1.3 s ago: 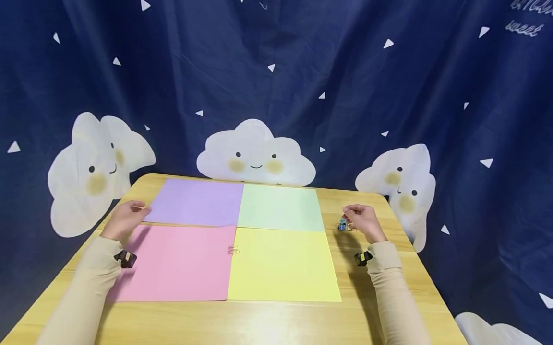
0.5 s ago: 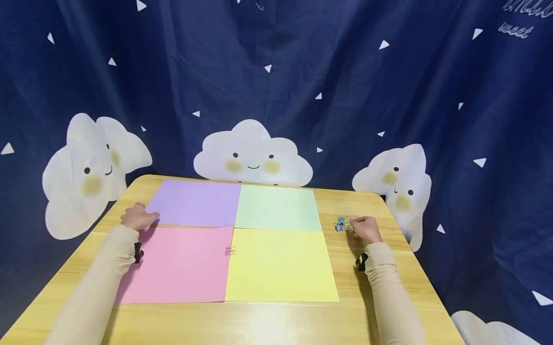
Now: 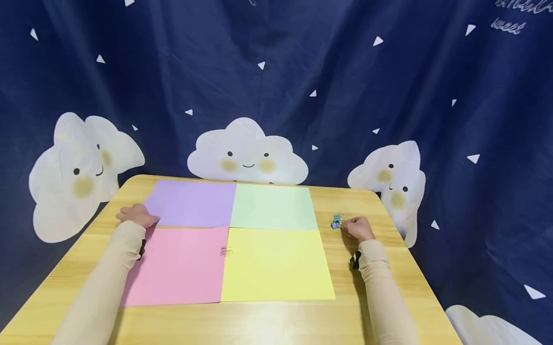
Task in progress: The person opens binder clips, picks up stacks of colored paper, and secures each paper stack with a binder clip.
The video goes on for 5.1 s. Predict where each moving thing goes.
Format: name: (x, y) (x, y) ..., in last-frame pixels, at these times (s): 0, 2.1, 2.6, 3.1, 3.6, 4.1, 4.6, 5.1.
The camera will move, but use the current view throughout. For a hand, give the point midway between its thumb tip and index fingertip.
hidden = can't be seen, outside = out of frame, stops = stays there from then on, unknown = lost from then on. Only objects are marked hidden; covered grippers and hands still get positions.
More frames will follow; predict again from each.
left hand: (143, 217) (136, 209) unknown

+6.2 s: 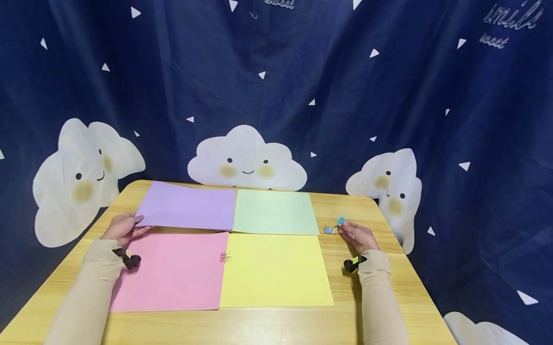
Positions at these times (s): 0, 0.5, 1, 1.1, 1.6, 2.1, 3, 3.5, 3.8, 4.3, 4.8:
purple paper stack: (188, 207) (186, 205) (187, 203) (189, 202) (192, 200) (199, 200) (211, 201) (216, 204) (220, 207) (223, 207) (226, 208)
teal binder clip: (341, 221) (341, 222) (340, 223) (340, 223) (339, 224) (340, 224) (340, 223) (341, 223) (341, 222) (336, 214) (318, 211)
left hand: (137, 216) (135, 217) (136, 215) (137, 214) (141, 213) (149, 211) (164, 212) (168, 214) (171, 215) (174, 216) (177, 218)
right hand: (342, 225) (342, 225) (340, 226) (340, 226) (340, 226) (339, 226) (342, 225) (342, 224) (344, 223) (339, 215) (321, 211)

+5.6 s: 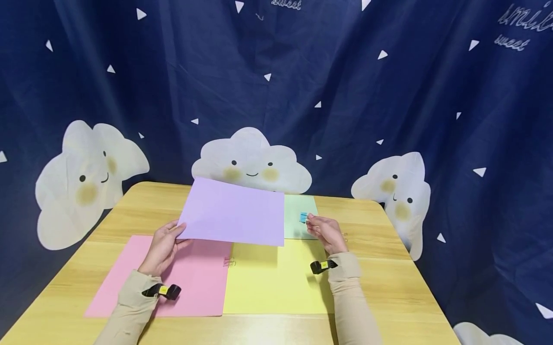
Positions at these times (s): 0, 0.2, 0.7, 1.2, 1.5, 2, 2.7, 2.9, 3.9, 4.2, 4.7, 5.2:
purple paper stack: (234, 213) (235, 213) (237, 215) (240, 216) (239, 216) (241, 217) (244, 218) stops
teal binder clip: (304, 218) (302, 218) (299, 218) (297, 219) stops
left hand: (183, 222) (184, 222) (185, 223) (187, 223) (187, 223) (189, 224) (192, 225) (194, 225) stops

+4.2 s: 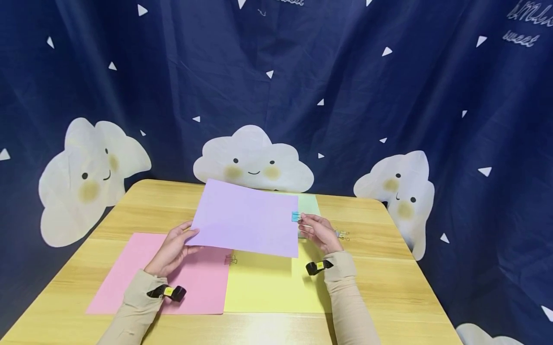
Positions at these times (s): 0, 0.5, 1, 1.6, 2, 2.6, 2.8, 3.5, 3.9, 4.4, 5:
purple paper stack: (246, 218) (245, 218) (246, 218) (246, 218) (246, 217) (243, 215) (242, 214) (238, 212) (238, 214) (233, 214) (219, 208)
teal binder clip: (296, 217) (295, 216) (295, 216) (295, 216) (295, 215) (292, 213) (291, 213) (286, 210) (286, 210) (281, 210) (267, 201)
left hand: (197, 227) (196, 226) (196, 227) (197, 227) (196, 226) (193, 225) (192, 224) (191, 224) (189, 223) (185, 223) (169, 220)
right hand: (300, 217) (299, 217) (298, 216) (298, 216) (299, 215) (298, 216) (296, 218) (282, 229) (284, 230) (278, 229) (265, 220)

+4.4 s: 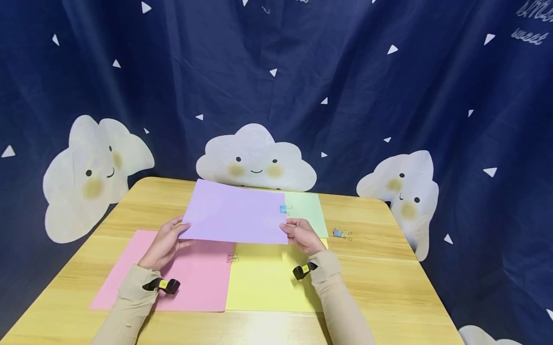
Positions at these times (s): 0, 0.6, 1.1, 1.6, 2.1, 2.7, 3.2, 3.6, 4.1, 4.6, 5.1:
purple paper stack: (235, 213) (221, 207) (213, 205) (206, 202) (199, 199) (195, 204) (195, 209) (197, 211) (194, 210) stops
teal binder clip: (283, 209) (270, 200) (263, 199) (255, 195) (249, 196) (243, 201) (242, 204) (241, 205) (238, 202) stops
left hand: (188, 221) (172, 218) (164, 216) (155, 212) (150, 210) (146, 209) stops
right hand: (280, 228) (267, 219) (260, 216) (249, 213) (244, 212) (240, 215) (237, 219) stops

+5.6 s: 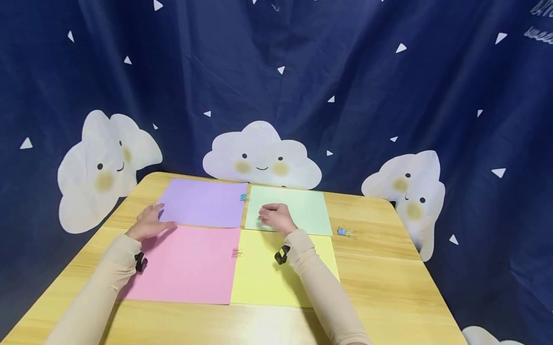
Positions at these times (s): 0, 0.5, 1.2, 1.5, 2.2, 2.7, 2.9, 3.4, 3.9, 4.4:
left hand: (165, 215) (191, 206) (239, 206) (247, 205) (253, 215) (261, 217) (260, 216) (258, 218) (255, 214) (252, 210)
right hand: (259, 210) (300, 207) (343, 211) (351, 218) (347, 222) (340, 228) (341, 229) (343, 230) (342, 227) (343, 224)

